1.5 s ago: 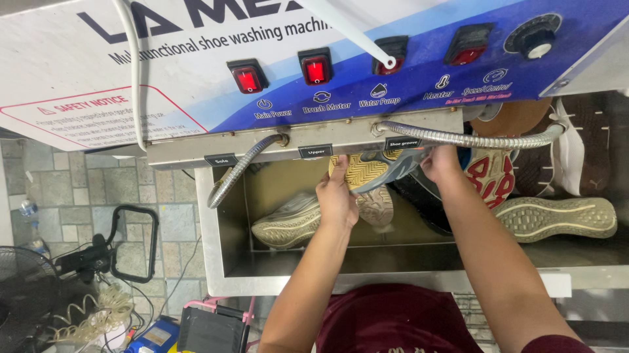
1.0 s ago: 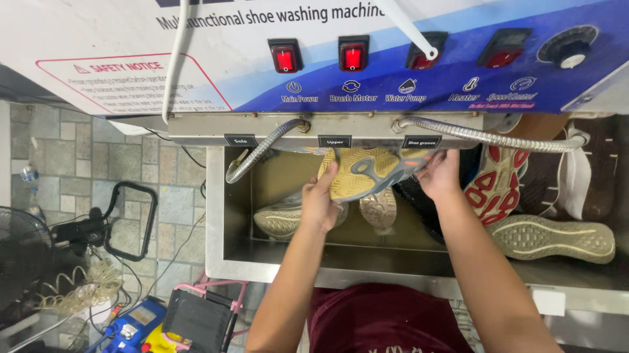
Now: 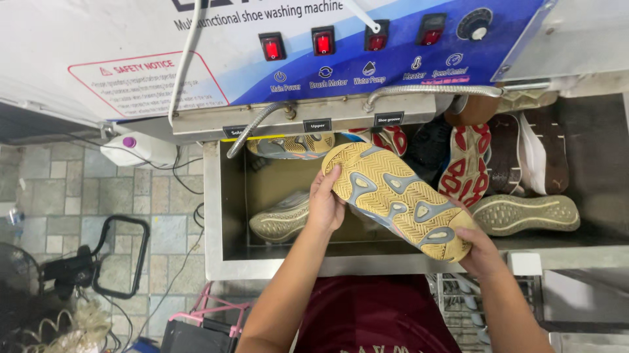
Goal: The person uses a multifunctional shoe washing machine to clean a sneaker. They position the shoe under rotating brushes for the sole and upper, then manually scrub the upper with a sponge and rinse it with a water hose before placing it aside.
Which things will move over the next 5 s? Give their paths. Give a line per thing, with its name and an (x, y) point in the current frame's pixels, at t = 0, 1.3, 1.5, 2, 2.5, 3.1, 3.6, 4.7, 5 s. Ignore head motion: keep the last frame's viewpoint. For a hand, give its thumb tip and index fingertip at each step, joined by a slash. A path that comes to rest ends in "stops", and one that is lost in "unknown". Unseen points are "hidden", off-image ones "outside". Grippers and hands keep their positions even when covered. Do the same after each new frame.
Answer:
grey sneaker with tan sole: (398, 200) (375, 175) (366, 174) (349, 162) (347, 160) (344, 161) (351, 160) (365, 157) (354, 157)
left hand: (335, 167)/(344, 158) (360, 240)/(316, 180) (348, 230)/(320, 181) (338, 203)/(309, 164) (338, 193)/(310, 158) (335, 200)/(306, 160) (335, 202)/(311, 159) (349, 195)/(326, 154) (346, 189)/(318, 151)
right hand: (461, 231)/(446, 203) (396, 174)/(399, 152) (419, 157)/(397, 146) (391, 117)/(370, 113) (388, 108)/(366, 107) (385, 114)/(367, 109) (395, 119)/(379, 113) (412, 112)/(395, 106) (395, 110)/(376, 105)

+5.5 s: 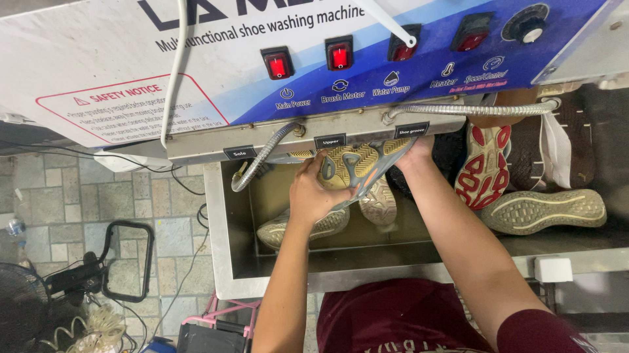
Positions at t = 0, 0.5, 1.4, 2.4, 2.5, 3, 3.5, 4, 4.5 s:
grey sneaker with tan sole: (362, 169) (353, 170) (363, 174) (387, 221) (385, 218) (360, 187) (350, 182) stops
left hand: (353, 192)/(327, 150) (342, 198)/(312, 156) (342, 215)/(319, 167) (342, 268)/(329, 213) (342, 271)/(330, 214) (348, 242)/(320, 199) (343, 225)/(319, 187) (342, 230)/(317, 189) (347, 217)/(321, 183)
right hand: (428, 116)/(400, 102) (415, 121)/(391, 108) (417, 126)/(396, 120) (459, 218)/(438, 174) (460, 200)/(432, 171) (406, 137)/(381, 133) (389, 123)/(368, 124) (393, 126)/(373, 124) (388, 118)/(367, 120)

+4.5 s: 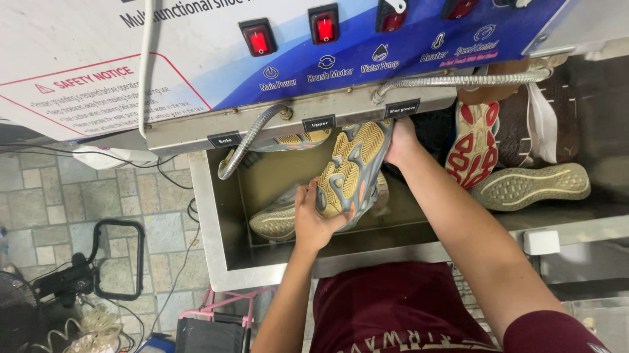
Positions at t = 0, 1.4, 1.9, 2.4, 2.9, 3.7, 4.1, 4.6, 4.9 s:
grey sneaker with tan sole: (354, 171) (367, 211) (384, 219) (354, 222) (349, 177) (333, 163) (335, 162) stops
left hand: (350, 213)/(321, 178) (333, 255)/(306, 211) (341, 265)/(303, 224) (304, 268)/(262, 207) (288, 184)/(303, 174) (277, 167)/(299, 159) (280, 164)/(299, 160) (279, 157)/(291, 157) (283, 156)/(295, 157)
right hand: (391, 102)/(367, 106) (424, 204)/(423, 166) (457, 195)/(457, 175) (424, 233)/(419, 176) (373, 178)/(379, 153) (355, 144)/(362, 124) (361, 143)/(369, 125) (366, 139)/(374, 124) (372, 139)/(379, 122)

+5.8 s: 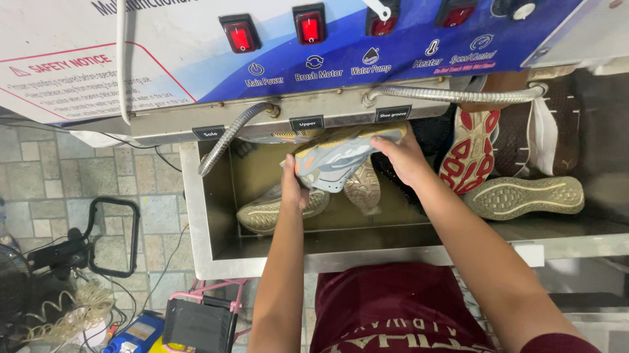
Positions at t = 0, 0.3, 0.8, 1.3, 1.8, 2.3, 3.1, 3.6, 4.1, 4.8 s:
grey sneaker with tan sole: (346, 155) (351, 172) (354, 189) (387, 195) (416, 190) (419, 169) (435, 148) (433, 155) (429, 184) (406, 236)
left hand: (287, 156)/(304, 150) (275, 175)/(299, 162) (285, 208)/(275, 166) (318, 229)/(308, 172) (374, 239)/(339, 169) (351, 158)/(347, 136) (349, 126)/(362, 121) (344, 132)/(356, 126) (352, 181)/(350, 137) (334, 263)/(332, 198)
right hand: (375, 140)/(384, 116) (389, 198)/(394, 137) (429, 205)/(427, 148) (466, 192)/(465, 158) (470, 199)/(459, 172) (480, 187)/(459, 167) (480, 161)/(470, 143) (475, 172)/(472, 150) (491, 213)/(478, 180) (479, 246)/(464, 209)

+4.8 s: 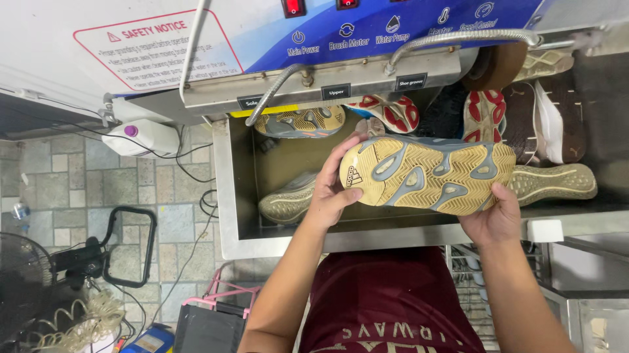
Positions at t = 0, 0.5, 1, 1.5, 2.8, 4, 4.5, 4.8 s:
grey sneaker with tan sole: (427, 176) (429, 181) (467, 163) (443, 158) (380, 163) (248, 201) (223, 200) (213, 198)
small white sponge: hidden hidden hidden hidden hidden hidden (294, 175) (218, 161)
left hand: (363, 196)/(358, 139) (364, 187)/(368, 145) (374, 143)/(389, 126) (383, 196)/(361, 158) (349, 155)/(352, 164) (220, 225)/(237, 213) (209, 212)/(212, 225) (206, 210)/(207, 223)
right hand: (495, 184)/(478, 157) (496, 194)/(477, 165) (538, 176)/(524, 147) (499, 142)/(492, 104) (477, 171)/(491, 154) (380, 181)/(384, 177) (291, 182)/(286, 169) (218, 176)/(207, 163)

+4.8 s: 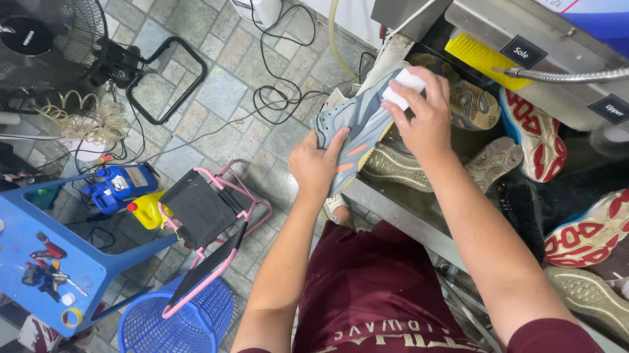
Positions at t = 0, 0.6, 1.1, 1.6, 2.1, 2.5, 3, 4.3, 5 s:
grey sneaker with tan sole: (359, 123) (364, 123) (369, 119) (369, 120) (366, 119) (399, 130) (444, 123) (399, 124) (346, 115)
small white sponge: (404, 89) (407, 96) outside outside outside outside (538, 181) (438, 146) (386, 78)
left hand: (347, 130)/(327, 142) (350, 126)/(322, 145) (354, 121)/(326, 140) (354, 124)/(332, 133) (353, 123)/(332, 133) (395, 138)/(367, 147) (429, 144)/(423, 134) (357, 117)/(341, 133) (328, 129)/(306, 133)
right hand: (385, 104)/(392, 84) (393, 108)/(395, 92) outside outside outside outside (536, 178)/(534, 176) (438, 138)/(433, 131) (377, 98)/(388, 85)

